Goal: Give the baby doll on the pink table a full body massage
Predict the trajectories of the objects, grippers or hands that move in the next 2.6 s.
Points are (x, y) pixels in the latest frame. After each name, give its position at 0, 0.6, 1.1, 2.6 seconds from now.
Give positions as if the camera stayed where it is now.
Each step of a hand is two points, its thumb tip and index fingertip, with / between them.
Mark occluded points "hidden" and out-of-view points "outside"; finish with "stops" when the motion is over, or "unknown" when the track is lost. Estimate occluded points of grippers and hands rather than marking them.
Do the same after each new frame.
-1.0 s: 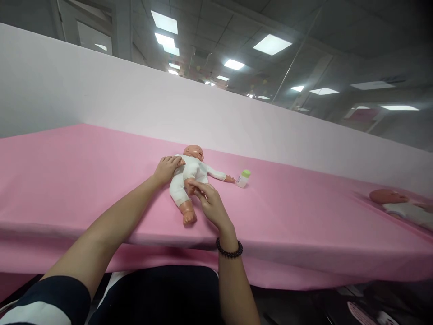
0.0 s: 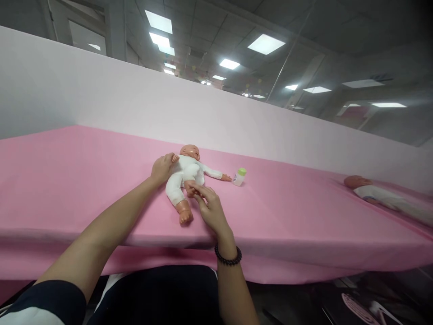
left hand: (175, 162)/(175, 158) (165, 157)/(162, 153) (153, 153)/(150, 154) (165, 156)/(163, 151)
right hand: (198, 196)/(187, 186) (198, 205)/(189, 196) (214, 219)/(204, 211) (214, 206)/(203, 196)

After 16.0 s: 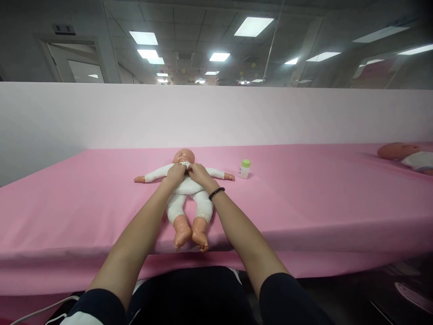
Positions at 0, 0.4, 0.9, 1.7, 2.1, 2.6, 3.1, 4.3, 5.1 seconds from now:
left hand: (189, 174)/(187, 171) (190, 179)/(186, 179) (186, 179)/(187, 179) (187, 185)/(187, 184) (185, 184)/(185, 185) (186, 187)/(185, 186) (187, 192)/(185, 189) (186, 182)/(184, 181) (186, 180)/(185, 178)

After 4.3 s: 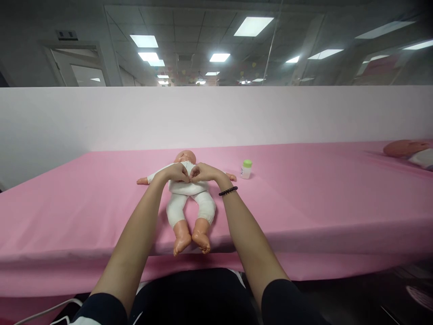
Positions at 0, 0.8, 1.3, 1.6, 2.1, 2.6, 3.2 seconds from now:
left hand: (187, 183)/(185, 182) (187, 180)/(186, 179) (186, 177)/(187, 176) (186, 172)/(185, 173) (187, 168)/(185, 170) (188, 165)/(186, 164) (189, 163)/(187, 163)
right hand: (195, 181)/(191, 182) (193, 178)/(191, 180) (193, 174)/(190, 177) (187, 172)/(190, 174) (186, 168)/(188, 170) (187, 166)/(189, 167) (187, 162)/(187, 164)

